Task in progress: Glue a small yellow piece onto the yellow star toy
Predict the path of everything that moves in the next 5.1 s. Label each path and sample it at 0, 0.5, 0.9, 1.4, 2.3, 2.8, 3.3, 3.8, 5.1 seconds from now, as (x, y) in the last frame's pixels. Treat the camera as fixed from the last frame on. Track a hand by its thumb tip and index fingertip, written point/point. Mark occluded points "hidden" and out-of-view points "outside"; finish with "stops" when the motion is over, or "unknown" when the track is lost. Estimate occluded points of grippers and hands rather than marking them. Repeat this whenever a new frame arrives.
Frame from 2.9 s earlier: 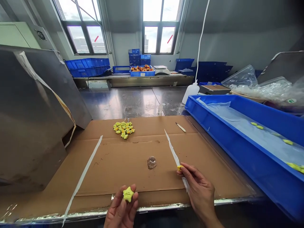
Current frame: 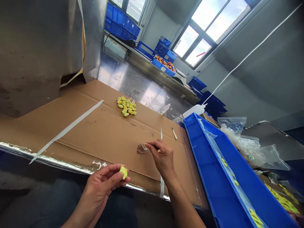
small yellow piece: (145, 145) (146, 145) (145, 145) (145, 145) hidden hidden (155, 141) (149, 143) (150, 145)
right hand: (149, 144)/(146, 145) (148, 143)/(147, 144) (148, 143)/(146, 144) (147, 143)/(146, 145) (146, 142)/(145, 145) (147, 143)/(145, 145) (157, 138)/(156, 140) (151, 139)/(151, 141) (152, 141)/(151, 142)

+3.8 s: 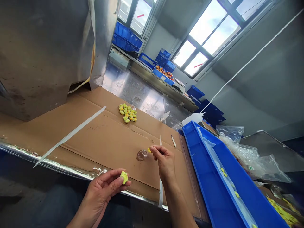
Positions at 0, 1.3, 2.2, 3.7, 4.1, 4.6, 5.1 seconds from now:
yellow star toy: (124, 177) (124, 178) (124, 178) (122, 184) (124, 185) (126, 187) (126, 191)
small yellow piece: (149, 149) (150, 152) (155, 149) (148, 150) (152, 148) (146, 180) (134, 189)
left hand: (124, 176)/(126, 170) (124, 177)/(126, 171) (124, 177)/(125, 170) (125, 184)/(123, 176) (126, 184)/(123, 177) (129, 187)/(126, 178) (128, 196)/(124, 182)
right hand: (151, 146)/(151, 148) (152, 148)/(151, 149) (157, 146)/(156, 148) (149, 146)/(148, 149) (154, 145)/(153, 147) (148, 173)/(147, 175) (136, 184)/(135, 185)

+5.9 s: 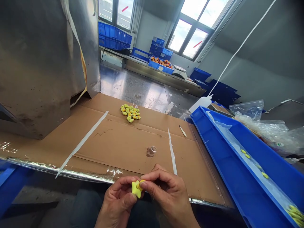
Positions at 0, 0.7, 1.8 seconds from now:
left hand: (138, 192)/(134, 181) (140, 194)/(133, 186) (136, 186)/(133, 177)
right hand: (141, 180)/(140, 182) (140, 185)/(139, 189) (153, 177)/(144, 171)

